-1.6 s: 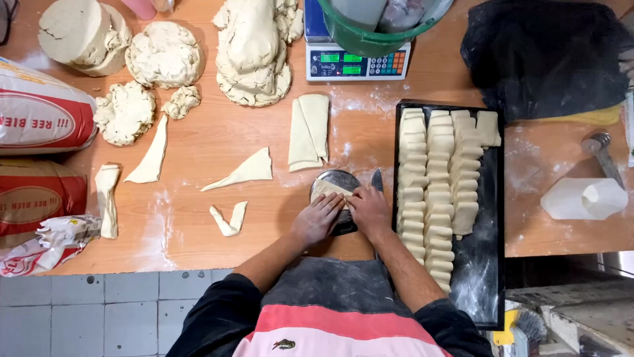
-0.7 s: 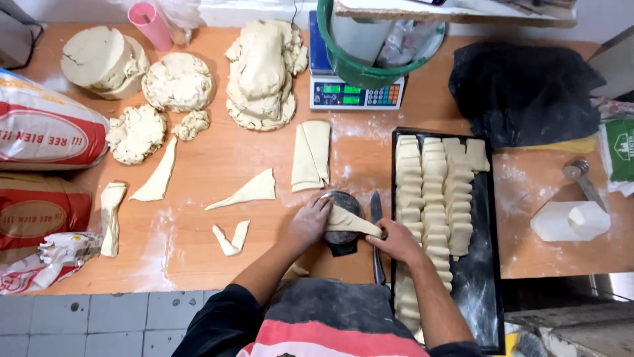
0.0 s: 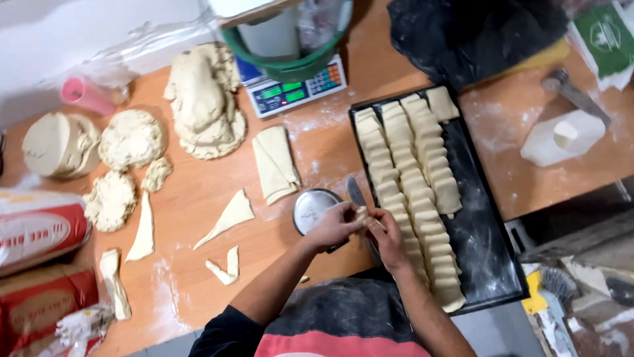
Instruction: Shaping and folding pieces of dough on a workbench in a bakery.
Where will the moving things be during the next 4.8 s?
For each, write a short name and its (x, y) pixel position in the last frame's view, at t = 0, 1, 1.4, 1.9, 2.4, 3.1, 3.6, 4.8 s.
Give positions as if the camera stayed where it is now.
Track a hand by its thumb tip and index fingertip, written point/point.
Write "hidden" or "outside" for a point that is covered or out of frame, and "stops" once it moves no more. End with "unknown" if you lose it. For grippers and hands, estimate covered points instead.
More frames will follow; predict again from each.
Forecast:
flat stretched dough piece: (364, 215) (440, 222) (429, 228) stops
wide dough triangle: (231, 215) (231, 215) (231, 215) (232, 238) (233, 267) (295, 246) (289, 230) (286, 230)
small dough scrap: (303, 280) (303, 280) (303, 280) (303, 280) (303, 280) (303, 280) (303, 280) (266, 321)
left hand: (365, 221)/(360, 213) (435, 213)/(439, 191) (253, 233)/(250, 223) (217, 228)/(215, 224) (207, 280)/(216, 266) (262, 223)/(259, 228) (254, 247)/(249, 249) (243, 351)/(240, 346)
right hand: (372, 221)/(369, 213) (445, 233)/(460, 225) (394, 206)/(401, 198) (272, 271)/(271, 253) (212, 288)/(219, 274) (323, 260)/(327, 264) (298, 227)/(302, 221) (308, 237)/(307, 230)

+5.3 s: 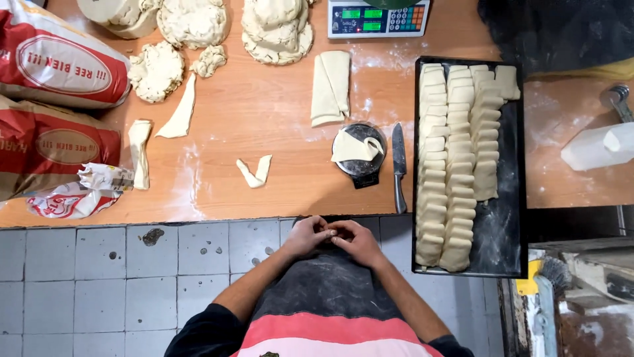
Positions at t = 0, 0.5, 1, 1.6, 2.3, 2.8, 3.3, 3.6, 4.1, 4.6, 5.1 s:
narrow dough strip: (255, 178) (255, 178) (304, 202) (381, 159) (377, 192) (339, 213) (355, 209) stops
small dough scrap: (328, 231) (361, 185) hidden hidden hidden hidden hidden hidden hidden hidden hidden
left hand: (332, 233)/(326, 229) (267, 187)/(259, 173) (306, 186)/(299, 185) (367, 158)/(376, 158) (382, 196)/(380, 198) (340, 219)/(338, 208) (353, 214)/(347, 210) (355, 209)/(349, 210) (359, 209)/(349, 210) (361, 211)/(355, 208) (360, 205)/(355, 204)
right hand: (334, 239)/(332, 227) (371, 186)/(373, 181) (347, 195)/(342, 183) (389, 163)/(379, 152) (377, 154)/(381, 149) (361, 166)/(361, 157) (359, 206)/(357, 204) (360, 213)/(355, 204) (360, 216)/(353, 203) (369, 170)/(367, 158) (375, 188)/(368, 178)

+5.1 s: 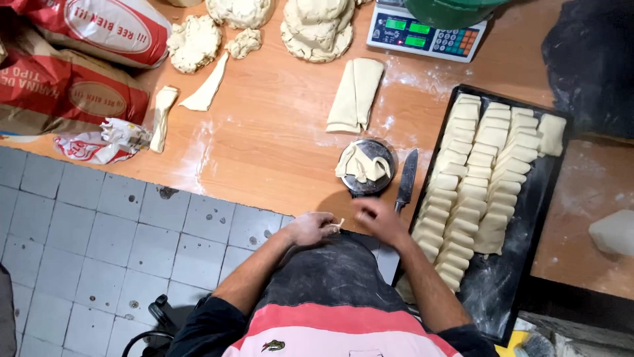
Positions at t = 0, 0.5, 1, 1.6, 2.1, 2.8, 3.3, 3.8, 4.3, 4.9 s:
wide dough triangle: (358, 164) (358, 164) (358, 164) (337, 164) (336, 169) (338, 167) (343, 166) (344, 169) (345, 172) (338, 163)
narrow dough strip: (334, 226) (339, 233) (303, 220) (255, 188) stops
left hand: (337, 229)/(335, 224) (342, 235)/(336, 231) (310, 213)/(309, 206) (320, 173)/(316, 161) (317, 172)/(311, 164) (320, 164)/(321, 162) (322, 171)/(327, 165) (337, 172)/(330, 169) (334, 170)/(336, 166) (330, 171)/(328, 166)
right hand: (358, 215)/(355, 203) (344, 241)/(344, 229) (378, 204)/(379, 194) (371, 182)/(375, 167) (370, 197)/(375, 187) (370, 181)/(368, 176) (368, 188)/(366, 182) (371, 189)/(369, 183) (376, 188)/(369, 193) (350, 180)/(357, 179)

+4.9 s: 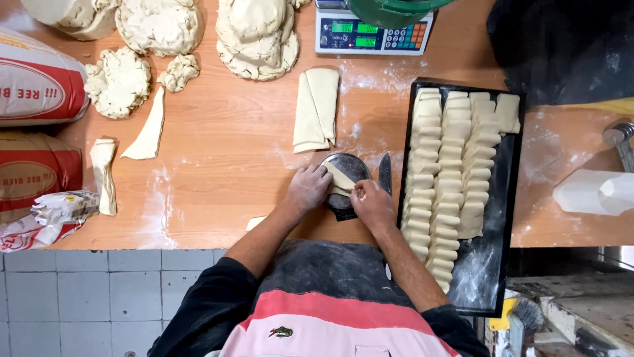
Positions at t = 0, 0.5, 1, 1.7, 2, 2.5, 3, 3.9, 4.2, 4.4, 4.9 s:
left hand: (330, 185)/(326, 180) (331, 188)/(336, 173) (341, 194)/(343, 180) (327, 179)/(325, 177) (326, 186)/(330, 177) (325, 191)/(329, 183) (325, 191)/(330, 181) (327, 194)/(333, 184) (333, 198)/(336, 182) (338, 219)/(348, 188) (347, 223)/(355, 188)
right hand: (353, 191)/(358, 187) (352, 191)/(356, 188) (360, 196)/(358, 188) (336, 186)/(338, 180) (336, 186)/(338, 179) (339, 187)/(339, 179) (341, 194)/(337, 184) (346, 203)/(342, 190) (354, 199)/(349, 186) (366, 196)/(365, 180) (356, 203)/(367, 182)

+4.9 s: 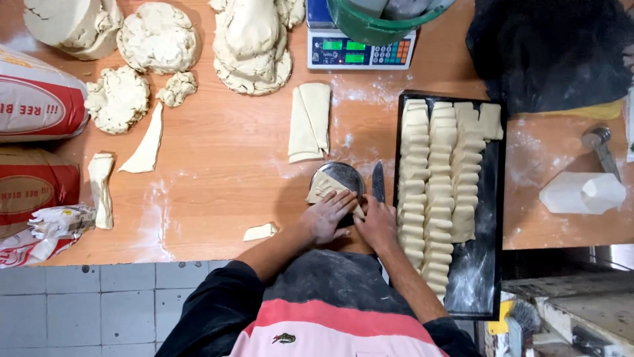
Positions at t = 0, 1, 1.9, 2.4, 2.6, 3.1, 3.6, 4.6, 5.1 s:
wide dough triangle: (332, 190) (354, 195) (460, 255) (463, 241) (466, 231) stops
long dough triangle: hidden hidden hidden hidden hidden (306, 91) (283, 81) (300, 221) (336, 196)
left hand: (346, 237)/(354, 202) (336, 183)/(331, 177) (468, 250)/(465, 233) (468, 234)/(479, 220) (409, 225)/(408, 215) (227, 211)/(224, 207) (234, 191)/(232, 181) (297, 185)/(292, 194) (311, 171)/(302, 172)
right hand: (355, 217)/(365, 196) (383, 216)/(386, 213) (474, 264)/(472, 259) (471, 259)/(477, 267) (466, 234)/(473, 239) (302, 137)/(302, 128) (280, 90)/(285, 86) (305, 223)/(305, 228) (379, 208)/(384, 214)

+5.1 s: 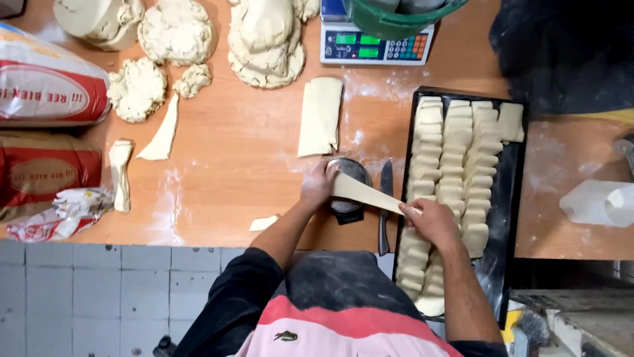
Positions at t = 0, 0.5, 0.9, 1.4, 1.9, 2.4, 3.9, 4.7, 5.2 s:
narrow dough strip: (265, 223) (265, 223) (283, 220) (326, 200) (364, 200) (351, 209) (326, 218) stops
long dough triangle: (361, 192) (353, 182) (357, 182) (357, 182) (357, 182) (357, 182) (464, 224) (517, 266) (514, 257)
left hand: (337, 167)/(329, 168) (316, 193)/(307, 183) (279, 227)/(277, 215) (324, 204)/(323, 202) (362, 199)/(366, 191) (351, 212)/(352, 208) (454, 233)/(454, 217) (505, 259)/(514, 242) (372, 156)/(367, 148)
right hand: (402, 206)/(407, 212) (370, 188)/(377, 179) (396, 189)/(400, 183) (389, 199)/(386, 191) (372, 199)/(369, 189) (358, 213)/(356, 204) (453, 221)/(453, 218) (493, 275)/(513, 273) (461, 202)/(469, 196)

